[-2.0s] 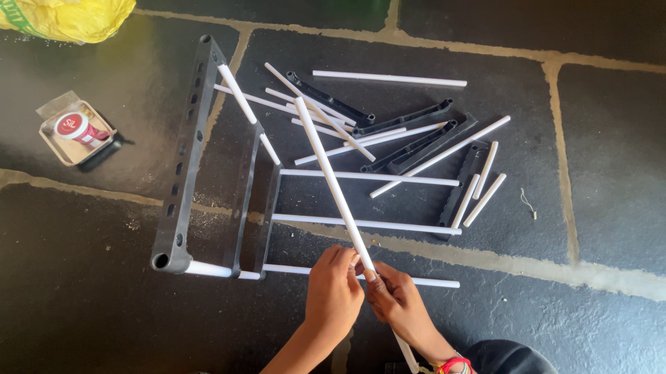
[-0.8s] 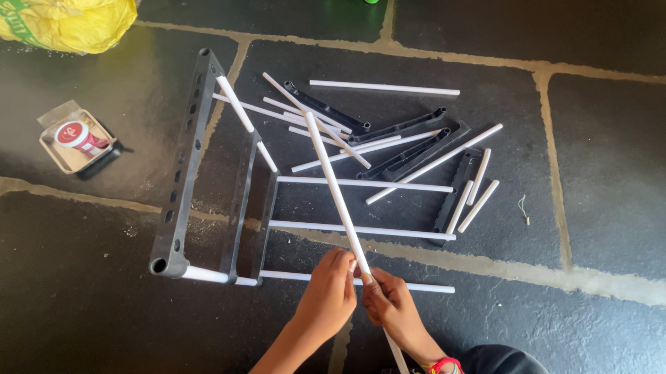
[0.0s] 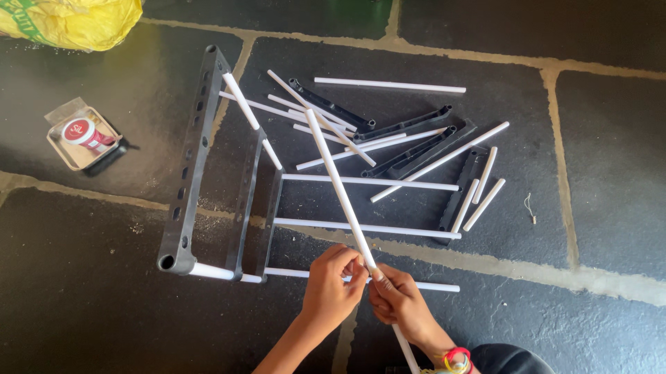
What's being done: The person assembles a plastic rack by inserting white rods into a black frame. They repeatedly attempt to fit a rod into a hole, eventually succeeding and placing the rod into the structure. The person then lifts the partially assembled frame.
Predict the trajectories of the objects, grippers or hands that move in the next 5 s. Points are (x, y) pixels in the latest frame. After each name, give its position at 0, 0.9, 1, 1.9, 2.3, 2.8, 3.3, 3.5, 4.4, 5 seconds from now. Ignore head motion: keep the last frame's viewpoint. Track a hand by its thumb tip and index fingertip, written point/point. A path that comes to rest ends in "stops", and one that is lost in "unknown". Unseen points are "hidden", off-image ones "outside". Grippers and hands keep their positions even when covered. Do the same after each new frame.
long white rod: (364, 249) (361, 249) (361, 250) (358, 254) (374, 249) (381, 248) (370, 253) (369, 251) (365, 249) (367, 258)
left hand: (366, 267)/(360, 269) (363, 258)/(363, 261) (363, 258)/(363, 262) (329, 244)/(334, 243) (338, 243)/(338, 262) (344, 250)/(332, 252) (367, 259)/(370, 259) (364, 259)/(369, 259) (363, 259)/(367, 262) (359, 260)/(358, 262)
right hand: (379, 272)/(359, 275) (371, 276)/(363, 277) (374, 276)/(359, 272) (383, 283)/(365, 299) (393, 270)/(379, 282) (395, 261)/(380, 272) (384, 267)/(367, 277) (380, 270)/(364, 274) (376, 275)/(367, 272) (382, 269)/(368, 284)

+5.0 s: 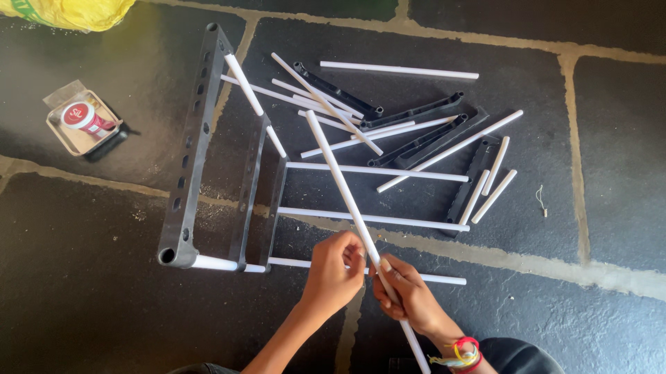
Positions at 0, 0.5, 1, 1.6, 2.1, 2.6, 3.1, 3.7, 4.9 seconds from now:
left hand: (363, 251)/(362, 254) (367, 255)/(368, 256) (365, 253)/(370, 254) (362, 253)/(368, 247) (363, 252)/(364, 251) (362, 258)/(367, 246) (368, 259)/(359, 261) (344, 255)/(338, 253) (364, 250)/(370, 252)
right hand: (386, 261)/(371, 276) (384, 264)/(372, 276) (379, 263)/(368, 275) (377, 263)/(368, 272) (380, 261)/(365, 273) (382, 258)/(367, 272) (376, 262)/(368, 276) (380, 263)/(366, 276) (376, 273)/(376, 270)

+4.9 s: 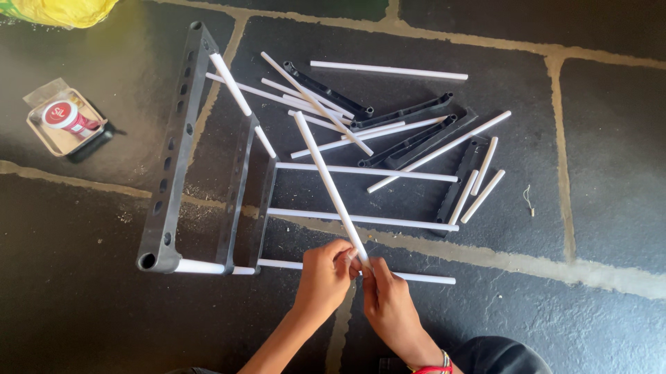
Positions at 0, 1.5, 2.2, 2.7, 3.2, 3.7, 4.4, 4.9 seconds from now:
long white rod: (357, 244) (357, 248) (359, 249) (358, 255) (361, 258) (360, 254) (352, 259) (354, 254)
left hand: (353, 251)/(360, 253) (351, 250)/(355, 255) (352, 250)/(355, 257) (346, 257)/(349, 256) (347, 260)/(350, 250) (357, 260)/(350, 263) (322, 237)/(315, 243) (326, 245)/(335, 250)
right hand: (365, 273)/(365, 270) (362, 270)/(359, 274) (364, 271)/(363, 280) (361, 271)/(359, 278) (363, 270)/(356, 277) (365, 273)/(363, 268) (371, 269)/(360, 294) (376, 269)/(367, 296)

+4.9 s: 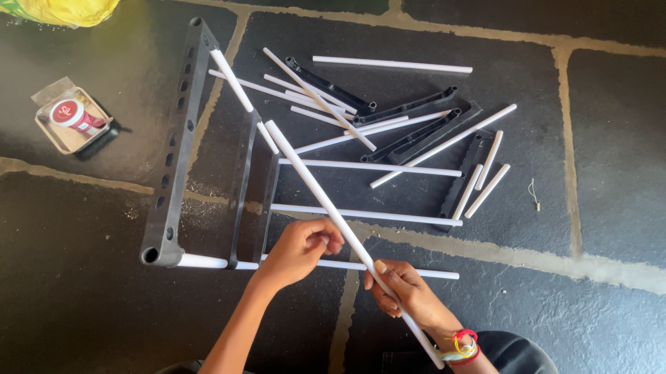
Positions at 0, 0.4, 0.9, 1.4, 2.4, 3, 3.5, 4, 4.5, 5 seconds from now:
long white rod: (358, 247) (354, 251) (350, 254) (353, 260) (353, 260) (353, 261) (353, 263) (353, 264) (352, 266) (355, 269)
left hand: (330, 238)/(339, 243) (338, 239)/(339, 241) (345, 242)/(345, 228) (355, 249)/(354, 244) (357, 246)/(355, 242) (354, 245)/(354, 242) (354, 248)/(353, 245) stops
right hand: (380, 262)/(371, 289) (381, 269)/(374, 296) (378, 273)/(365, 301) (373, 293)/(360, 283) (372, 292)/(362, 277) (367, 284)/(358, 285) (366, 287)/(359, 285) (374, 295)/(360, 286) (375, 297)/(363, 286) (380, 297)/(371, 287)

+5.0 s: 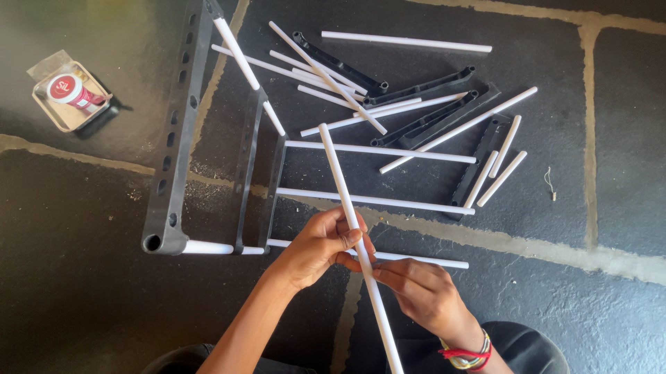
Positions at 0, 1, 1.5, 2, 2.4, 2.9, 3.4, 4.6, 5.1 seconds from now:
long white rod: (362, 253) (361, 251) (364, 245) (365, 249) (366, 250) (364, 249) (367, 245) (361, 240) (367, 241)
left hand: (363, 231)/(364, 231) (364, 238)/(365, 235) (368, 229)/(363, 227) (362, 227)/(365, 224) (366, 231)/(365, 227) (357, 224)/(364, 220) (366, 228)/(367, 220) (359, 228)/(363, 221) (377, 235)/(372, 228)
right hand: (387, 282)/(379, 272) (389, 275)/(386, 284) (383, 265)/(382, 260) (402, 247)/(393, 268) (373, 268)/(376, 265) (394, 260)/(378, 267) (384, 270)/(382, 270) (399, 258)/(388, 255) (383, 261)/(383, 253)

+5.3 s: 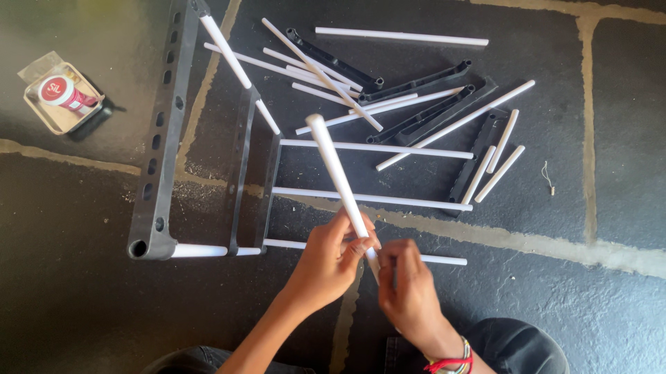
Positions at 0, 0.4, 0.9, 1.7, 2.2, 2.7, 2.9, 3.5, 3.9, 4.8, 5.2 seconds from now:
long white rod: (365, 241) (362, 242) (349, 241) (329, 238) (360, 222) (360, 230) (359, 228) (362, 233) (367, 235) stops
left hand: (375, 239)/(370, 231) (357, 230)/(365, 218) (361, 236)/(345, 220) (347, 206)/(342, 191) (360, 237)/(361, 232) (353, 238)/(357, 238) (353, 236)/(357, 236) (353, 238)/(355, 234) (352, 240)/(357, 234) (353, 242)/(359, 230) (356, 245)/(356, 234)
right hand: (387, 260)/(387, 256) (399, 243)/(397, 262) (411, 233)/(410, 248) (338, 279)/(327, 258) (372, 254)/(361, 230) (364, 254)/(360, 229) (365, 253)/(361, 228) (370, 252)/(353, 235) (375, 251)/(355, 248) (375, 252)/(356, 239) (373, 254)/(359, 233)

